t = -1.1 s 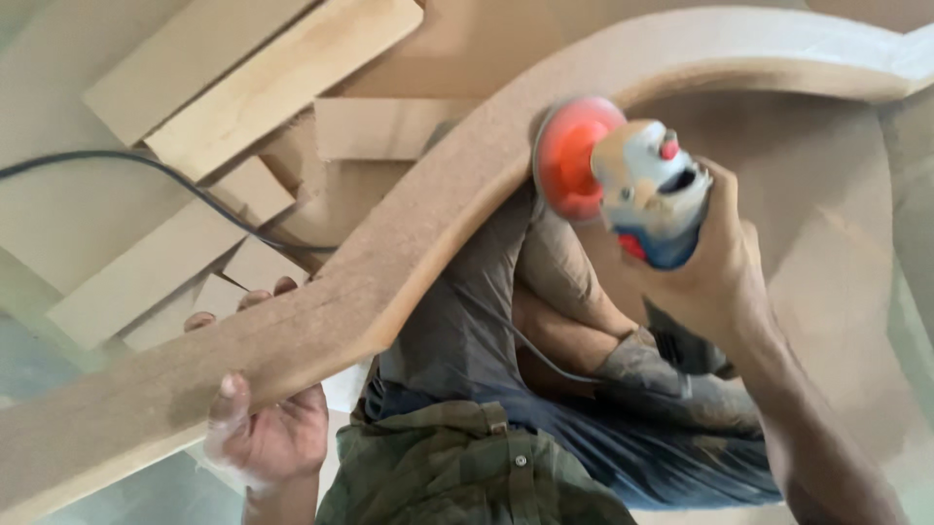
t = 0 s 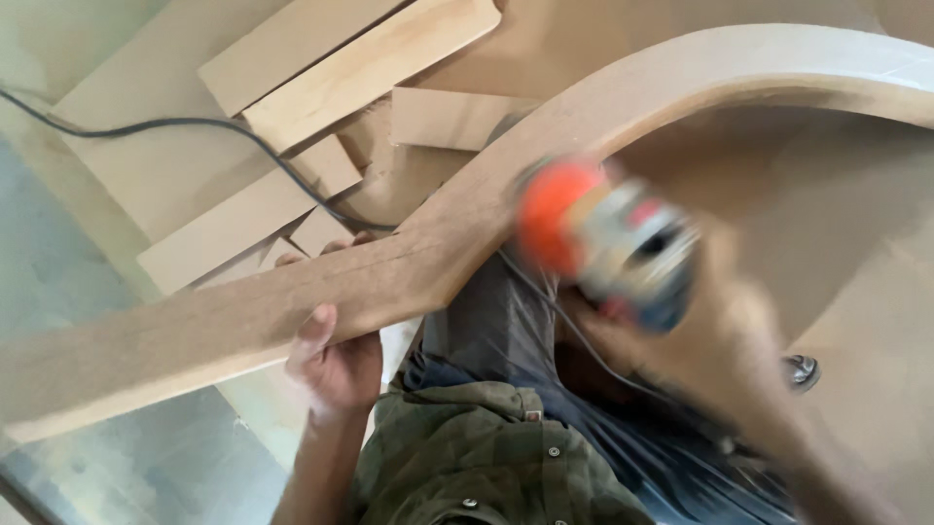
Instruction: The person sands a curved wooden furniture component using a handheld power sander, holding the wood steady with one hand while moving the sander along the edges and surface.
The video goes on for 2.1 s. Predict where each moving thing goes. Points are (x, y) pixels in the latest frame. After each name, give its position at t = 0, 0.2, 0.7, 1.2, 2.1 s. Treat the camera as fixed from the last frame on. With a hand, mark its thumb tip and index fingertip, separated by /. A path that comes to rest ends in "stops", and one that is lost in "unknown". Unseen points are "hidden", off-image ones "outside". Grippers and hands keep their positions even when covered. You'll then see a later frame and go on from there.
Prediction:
curved wooden furniture piece: (562, 131) (565, 134) (543, 137) (553, 137) (578, 140)
blue handheld disc sander: (645, 277) (789, 274) (736, 352) (744, 378) (725, 374)
left hand: (328, 310)/(302, 256) (353, 304)/(312, 248) (385, 324)/(311, 239) (357, 314)/(302, 246) (349, 322)/(328, 277)
right hand: (611, 326)/(686, 234) (737, 284)/(811, 225) (736, 344)/(733, 316) (762, 369)/(733, 340) (745, 367)/(716, 341)

